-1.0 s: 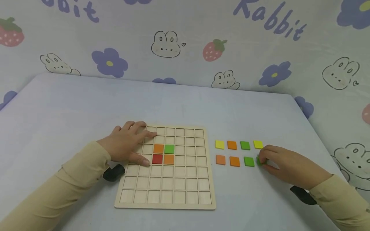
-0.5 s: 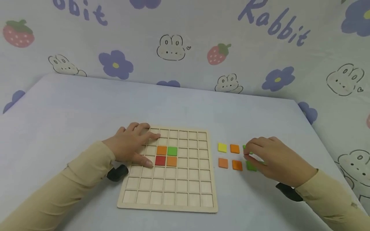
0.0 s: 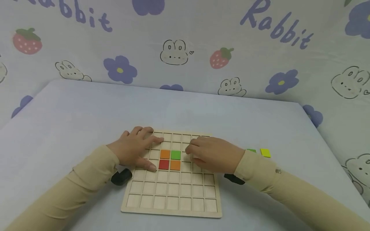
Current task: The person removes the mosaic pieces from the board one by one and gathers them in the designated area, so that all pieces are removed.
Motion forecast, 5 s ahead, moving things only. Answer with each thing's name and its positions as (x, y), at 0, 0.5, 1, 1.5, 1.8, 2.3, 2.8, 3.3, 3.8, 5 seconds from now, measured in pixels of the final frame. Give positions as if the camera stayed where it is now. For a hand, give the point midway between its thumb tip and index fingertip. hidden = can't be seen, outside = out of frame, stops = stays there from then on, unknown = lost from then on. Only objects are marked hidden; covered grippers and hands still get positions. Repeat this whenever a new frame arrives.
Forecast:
green square tile: (176, 155) (176, 154) (176, 155) (177, 156) (179, 155) (212, 160) (230, 182) (229, 181) hidden (229, 182)
right hand: (194, 153) (182, 151) (177, 154) (180, 155) (183, 155) (215, 160) (234, 179) (231, 178) (197, 163) (175, 161)

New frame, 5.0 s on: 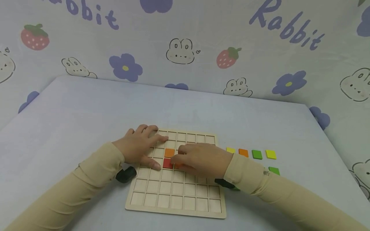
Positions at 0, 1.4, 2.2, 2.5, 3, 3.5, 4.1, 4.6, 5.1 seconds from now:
orange square tile: (178, 165) (248, 184) stops
orange square tile: (169, 153) (169, 153) (169, 153) (169, 153) (169, 153) (169, 153) (170, 153) (171, 151) (217, 152)
right hand: (180, 162) (249, 186) (249, 185) (241, 174) (192, 152) (172, 150) (171, 153) (174, 151) (218, 153)

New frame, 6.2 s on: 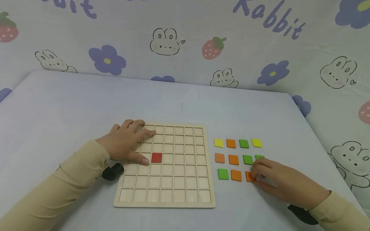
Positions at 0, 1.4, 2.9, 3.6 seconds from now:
red square tile: (157, 157) (156, 157) (202, 160) (228, 191)
right hand: (252, 178) (160, 153) (204, 158) (228, 189)

